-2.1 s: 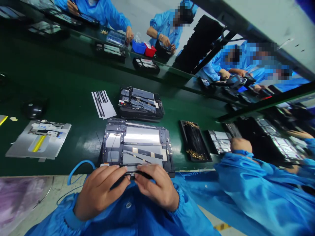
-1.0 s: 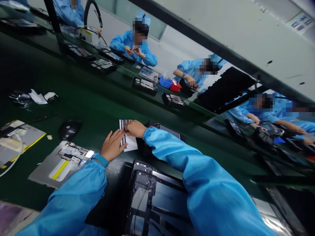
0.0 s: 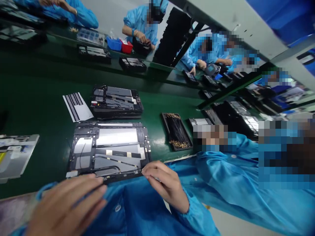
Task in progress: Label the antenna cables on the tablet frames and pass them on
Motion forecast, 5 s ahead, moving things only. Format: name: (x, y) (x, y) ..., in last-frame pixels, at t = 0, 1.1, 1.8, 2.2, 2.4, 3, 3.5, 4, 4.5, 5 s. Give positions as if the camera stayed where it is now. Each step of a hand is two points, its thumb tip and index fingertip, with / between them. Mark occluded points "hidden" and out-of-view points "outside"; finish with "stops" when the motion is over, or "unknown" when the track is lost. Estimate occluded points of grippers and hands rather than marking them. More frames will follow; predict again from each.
black tablet frame with silver plate: (109, 151) (107, 152) (107, 152) (107, 153) (107, 152) (107, 153) (111, 163) (115, 131) (115, 102) (119, 99)
left hand: (90, 199)/(100, 188) (126, 185)/(133, 179) (127, 184)/(134, 178) (127, 185)/(134, 179) (126, 185)/(134, 178) (126, 185)/(134, 177) (82, 164)/(67, 140) (66, 122)/(52, 95) (87, 95)/(84, 90) (76, 123)/(65, 105)
right hand: (148, 177)/(141, 175) (143, 177)/(137, 174) (143, 175)/(140, 172) (144, 178)/(141, 175) (145, 178)/(141, 176) (144, 177)/(140, 175) (141, 174)/(151, 146) (148, 134)/(158, 112) (129, 96)/(131, 87) (72, 111)/(73, 108)

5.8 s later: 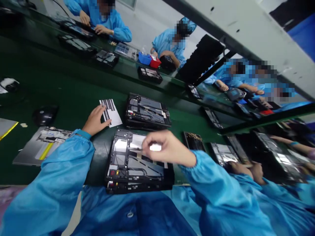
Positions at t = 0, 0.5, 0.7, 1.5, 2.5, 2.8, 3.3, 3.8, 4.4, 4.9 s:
left hand: (110, 119)/(106, 106) (129, 188)/(133, 183) (128, 187)/(132, 183) (126, 185)/(134, 182) (104, 133)/(107, 131) (110, 121)/(109, 113) (112, 125)/(111, 115) (116, 118)/(113, 111) (153, 190)/(159, 185) (156, 186)/(161, 183)
right hand: (144, 150)/(143, 152) (147, 188)/(141, 186) (143, 187)/(138, 183) (142, 183)/(141, 179) (133, 147)/(130, 144) (110, 111)/(112, 109) (109, 109)/(110, 107) (171, 158)/(171, 156) (169, 183)/(165, 179) (169, 183)/(165, 179)

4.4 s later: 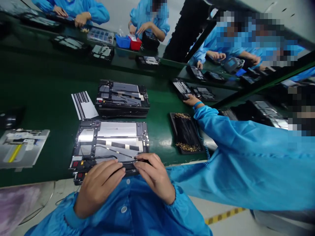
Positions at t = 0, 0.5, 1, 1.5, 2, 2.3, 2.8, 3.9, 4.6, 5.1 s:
black tablet frame with silver plate: (111, 146) (110, 145) (110, 145) (110, 145) (110, 146) (109, 147) (109, 147) (111, 149) (120, 94) (123, 91)
left hand: (119, 177)/(125, 172) (123, 173)/(129, 169) (126, 167)/(131, 166) (129, 165)/(132, 165) (108, 170)/(115, 160) (84, 160)/(75, 142) (86, 160)/(78, 141) (84, 167)/(72, 144) (96, 98)/(90, 87) (84, 122)/(73, 103)
right hand: (139, 168)/(134, 165) (138, 168)/(134, 165) (138, 167)/(134, 164) (140, 165)/(137, 164) (142, 169)/(140, 159) (138, 169)/(134, 165) (139, 167)/(138, 165) (135, 168)/(143, 148) (135, 103)/(141, 90) (75, 109)/(76, 107)

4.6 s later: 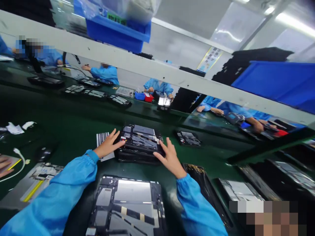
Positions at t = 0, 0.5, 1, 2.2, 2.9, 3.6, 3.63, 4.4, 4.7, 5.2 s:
black tablet frame with silver plate: (128, 210) (128, 210) (128, 210) (128, 210) (132, 206) (133, 205) (133, 205) (133, 205) (133, 205) (130, 207)
left hand: (123, 141)/(119, 130) (104, 159)/(100, 141) (99, 159)/(101, 150) (102, 149)/(101, 141) outside outside outside outside outside outside
right hand: (155, 151)/(160, 139) (101, 147)/(102, 144) (98, 163)/(99, 159) (122, 181)/(121, 185) outside outside outside outside outside outside

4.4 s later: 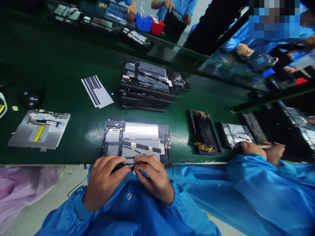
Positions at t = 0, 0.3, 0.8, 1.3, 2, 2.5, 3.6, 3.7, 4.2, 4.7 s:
black tablet frame with silver plate: (137, 142) (137, 142) (135, 143) (131, 148) (131, 148) (132, 144) (132, 143) (132, 144) (131, 142) (134, 147)
left hand: (126, 169)/(129, 169) (126, 168)/(128, 168) (120, 167)/(122, 166) (97, 111)/(96, 102) (93, 103)/(95, 95) (142, 175)/(149, 171) (156, 165)/(156, 165) (156, 164)/(156, 165) (139, 166)/(141, 158) (113, 167)/(102, 143)
right hand: (137, 171)/(134, 168) (135, 170)/(133, 169) (132, 185)/(129, 169) (97, 106)/(98, 108) (115, 120)/(115, 125) (161, 168)/(157, 167) (163, 165)/(162, 164) (163, 165)/(161, 164) (159, 172)/(155, 165) (157, 169)/(160, 156)

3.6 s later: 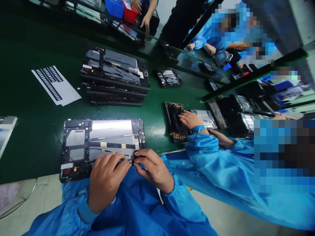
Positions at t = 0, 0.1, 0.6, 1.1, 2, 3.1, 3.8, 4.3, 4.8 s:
black tablet frame with silver plate: (103, 146) (104, 146) (103, 144) (105, 150) (111, 58) (111, 58) (111, 58) (111, 58) (111, 64)
black tablet frame with silver plate: (141, 74) (141, 74) (141, 74) (141, 74) (141, 74) outside (83, 142) (109, 144) (111, 138)
black tablet frame with silver plate: (169, 78) (169, 78) (169, 78) (169, 78) (153, 66) (151, 53) (168, 107) hidden hidden
left hand: (128, 165)/(129, 165) (128, 164)/(128, 165) (106, 170)/(108, 161) (81, 176)/(62, 151) (34, 25)/(29, 25) outside outside/(4, 132) (63, 140)/(62, 127) (61, 56)/(87, 79)
right hand: (135, 164)/(134, 163) (135, 163)/(133, 163) (133, 170)/(128, 164) (133, 167)/(133, 154) (163, 63)/(164, 61) (163, 57)/(161, 60) (153, 126)/(145, 114) (143, 147)/(142, 134) (144, 81)/(134, 84)

